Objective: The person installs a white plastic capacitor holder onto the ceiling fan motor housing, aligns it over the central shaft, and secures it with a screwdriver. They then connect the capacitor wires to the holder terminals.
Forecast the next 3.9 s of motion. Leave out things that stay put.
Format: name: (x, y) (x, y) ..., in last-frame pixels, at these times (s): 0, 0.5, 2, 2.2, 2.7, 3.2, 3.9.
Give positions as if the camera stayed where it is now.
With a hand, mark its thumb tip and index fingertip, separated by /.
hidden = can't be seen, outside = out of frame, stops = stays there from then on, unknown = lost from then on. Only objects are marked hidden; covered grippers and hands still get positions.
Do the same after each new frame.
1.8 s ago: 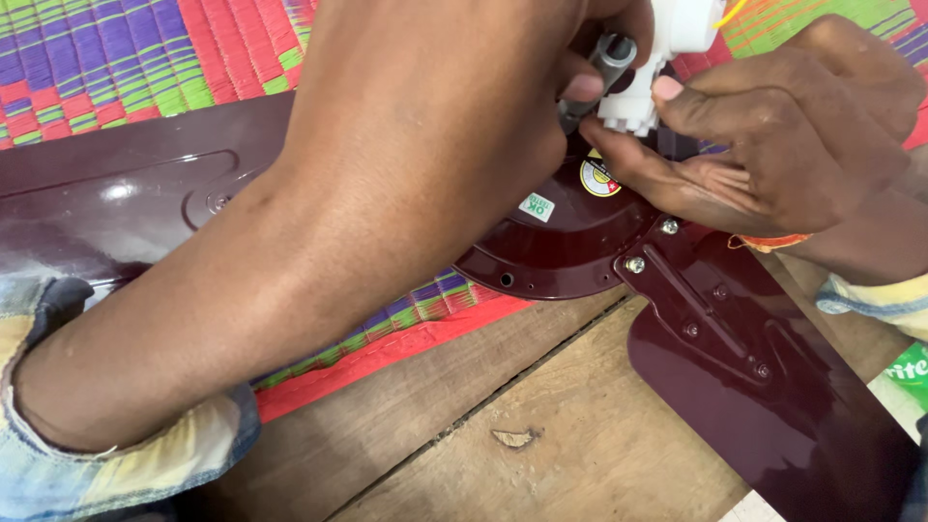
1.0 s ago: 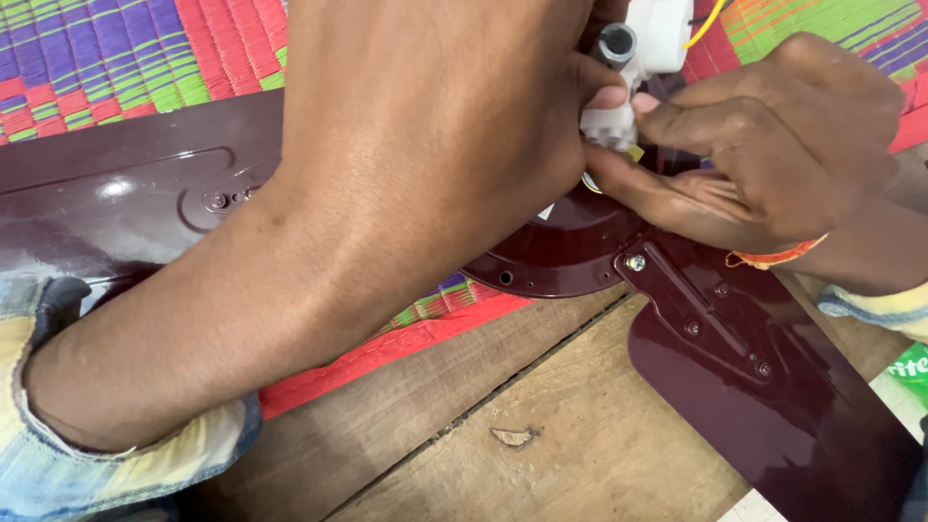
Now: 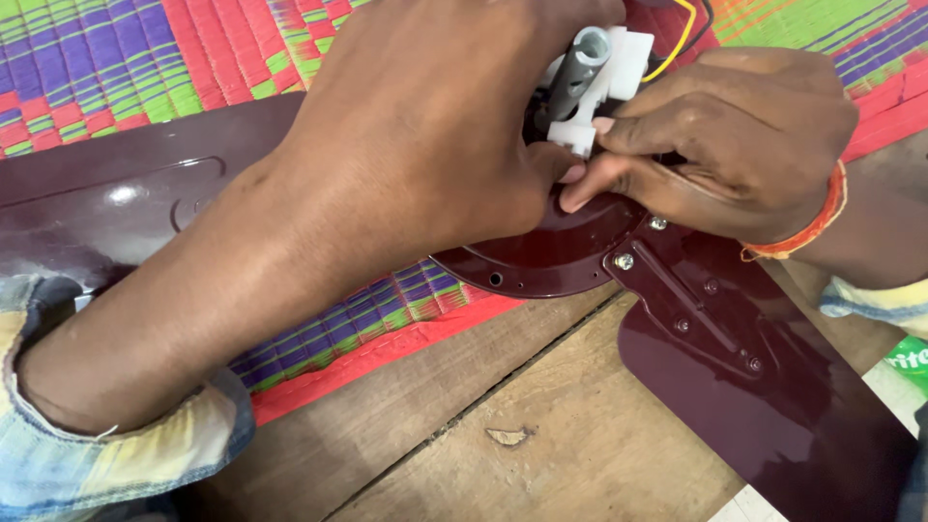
left hand: (565, 164)/(589, 46) (571, 163)/(642, 21) (567, 158)/(594, 28) (568, 164)/(605, 27) (562, 163)/(603, 22) (522, 93)/(623, 40) (597, 176)/(610, 49)
right hand: (602, 150)/(622, 139) (619, 164)/(640, 78) (626, 100)/(642, 45) (630, 97)/(643, 38) (625, 107)/(645, 43) (625, 136)/(652, 68) (617, 109)/(647, 55)

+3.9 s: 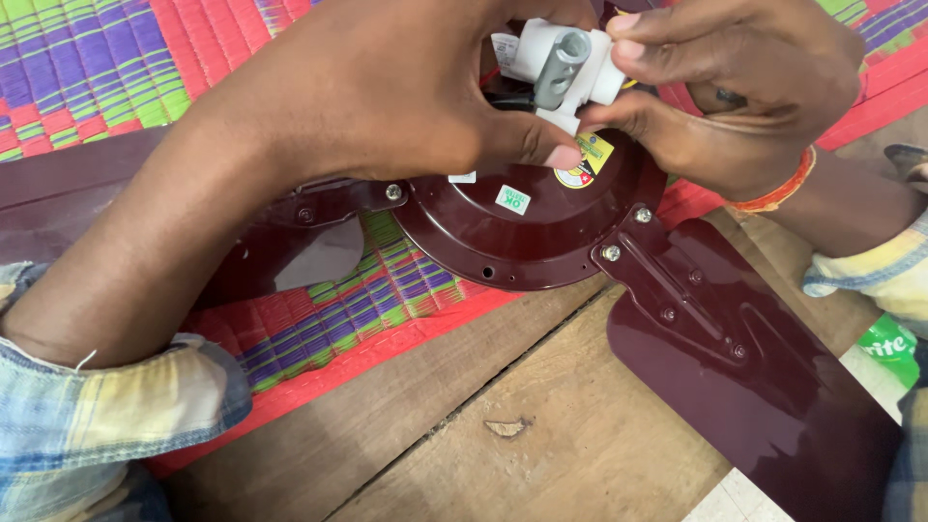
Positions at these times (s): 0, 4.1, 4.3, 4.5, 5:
small screwdriver: hidden (683, 41) (684, 46) (686, 37) (739, 0)
right hand: (599, 108)/(624, 54) (572, 126)/(588, 6) (580, 114)/(589, 8) (572, 103)/(596, 15) (626, 54)/(672, 16)

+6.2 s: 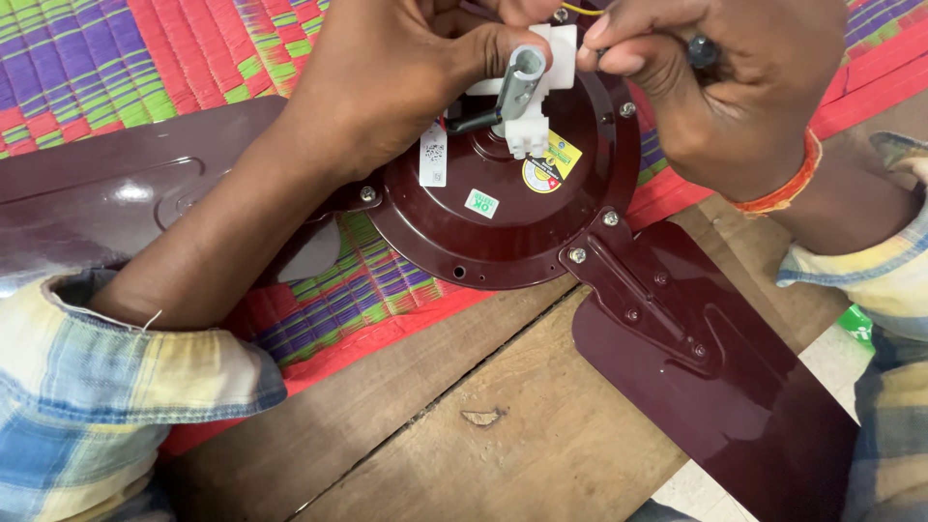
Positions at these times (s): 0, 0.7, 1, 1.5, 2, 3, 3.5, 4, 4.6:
white plastic capacitor holder with capacitor: (542, 78) (544, 77) (542, 81) (545, 71) (543, 70) (545, 74) (545, 67) (525, 69) (533, 66)
small screwdriver: (702, 52) (673, 82) (671, 86) (672, 110) hidden hidden hidden hidden hidden
small black screw: hidden hidden hidden hidden hidden (707, 182) (707, 182) (707, 182) (684, 194)
left hand: (543, 36)/(541, 20) (547, 181)/(553, 54) (529, 165)/(556, 46) (523, 159)/(549, 24) (517, 151)/(548, 15) (516, 152)/(543, 35) (524, 151)/(560, 17) (500, 162)/(551, 15) (509, 150)/(517, 42)
right hand: (613, 57)/(615, 43) (590, 86)/(601, 70) (590, 84)/(595, 69) (572, 91)/(583, 89) (570, 87)/(575, 101) (669, 150)/(673, 134) (724, 190)/(724, 161) (725, 197)/(723, 164) (713, 185)/(699, 185)

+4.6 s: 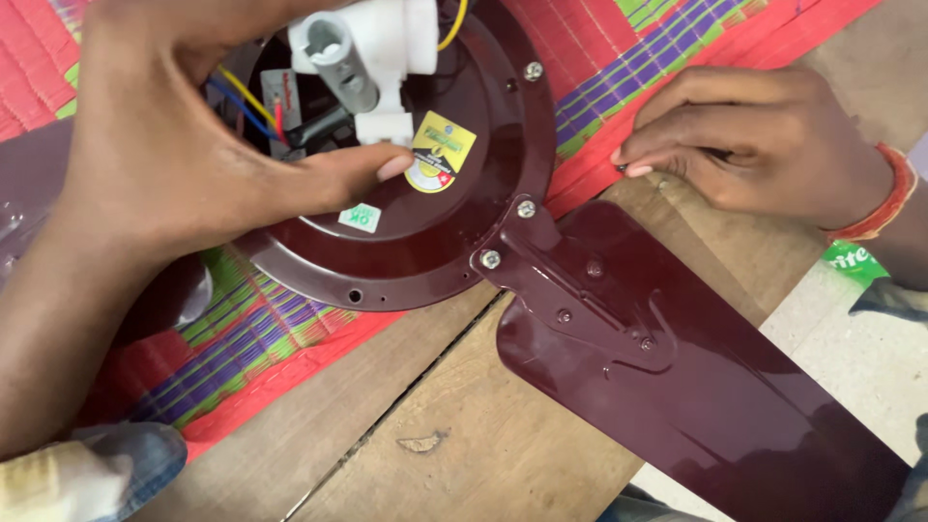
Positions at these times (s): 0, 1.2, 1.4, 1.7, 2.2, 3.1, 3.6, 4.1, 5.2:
small screwdriver: hidden hidden hidden hidden (526, 91) (534, 71) outside outside (488, 84)
small black screw: (622, 168) hidden hidden (395, 89) (392, 96) hidden hidden hidden hidden
left hand: (380, 158)/(350, 23) (379, 177)/(375, 13) (386, 171)/(371, 12) (391, 171)/(372, 9) (396, 170)/(377, 11) (416, 141)/(369, 49) (414, 179)/(378, 90) (409, 182)/(388, 93) (409, 181)/(391, 103)
right hand: (654, 154)/(637, 156) (470, 67)/(421, 97) (436, 71)/(419, 91) (419, 51)/(411, 81) (389, 90)/(412, 70) (407, 71)/(423, 54) outside outside (501, 77)/(500, 67)

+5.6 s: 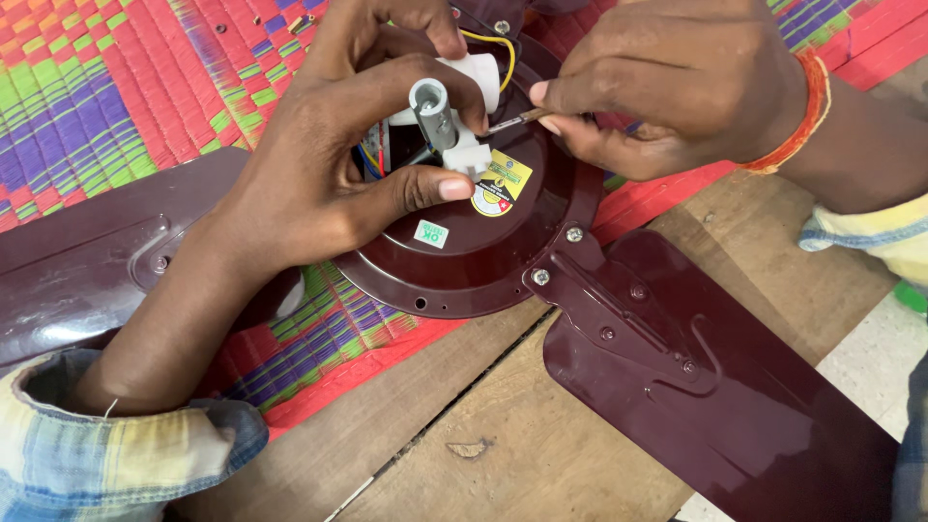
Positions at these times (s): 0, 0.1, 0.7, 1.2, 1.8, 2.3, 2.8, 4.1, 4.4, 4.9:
small screwdriver: (542, 112) (542, 109) (540, 128) (543, 119) (541, 137) (546, 141) (542, 137) (539, 129) (533, 138) (528, 136)
left hand: (477, 200)/(464, 137) (478, 202)/(461, 137) (477, 206)/(458, 140) (481, 200)/(460, 138) (474, 202)/(457, 137) (460, 195)/(454, 145) stops
right hand: (558, 109)/(559, 97) (555, 108)/(555, 96) (552, 127)/(557, 112) (559, 120)/(560, 105) (555, 129)/(554, 117) (555, 144)/(561, 128) (550, 136)/(561, 124) (539, 138)/(547, 119) (537, 148)/(554, 127) (529, 136)/(530, 124)

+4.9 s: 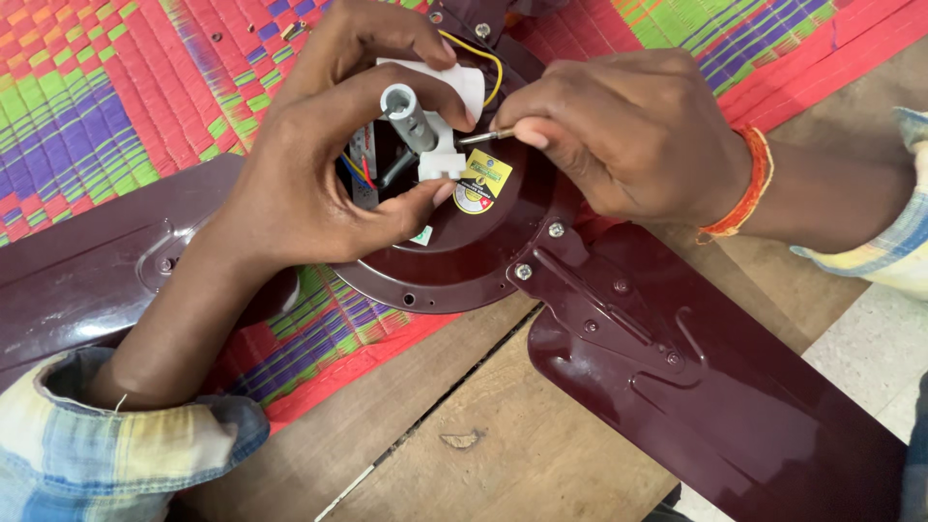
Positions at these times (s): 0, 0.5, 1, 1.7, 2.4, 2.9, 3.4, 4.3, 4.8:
small screwdriver: (515, 132) (500, 138) (521, 138) (484, 134) (492, 133) (490, 134) (498, 135) (505, 143) (467, 147)
left hand: (449, 189)/(446, 134) (452, 198)/(438, 132) (467, 207)/(420, 136) (460, 197)/(420, 117) (463, 192)/(414, 125) (464, 200)/(416, 126) (463, 200)/(417, 132) (459, 199)/(419, 129) (464, 202)/(424, 122)
right hand: (515, 132)/(517, 120) (497, 141)/(525, 133) (488, 159)/(501, 133) (482, 140)/(511, 134) (491, 140)/(504, 121) (480, 142)/(525, 122) (487, 147)/(529, 136) (484, 153)/(509, 137) (473, 144)/(499, 144)

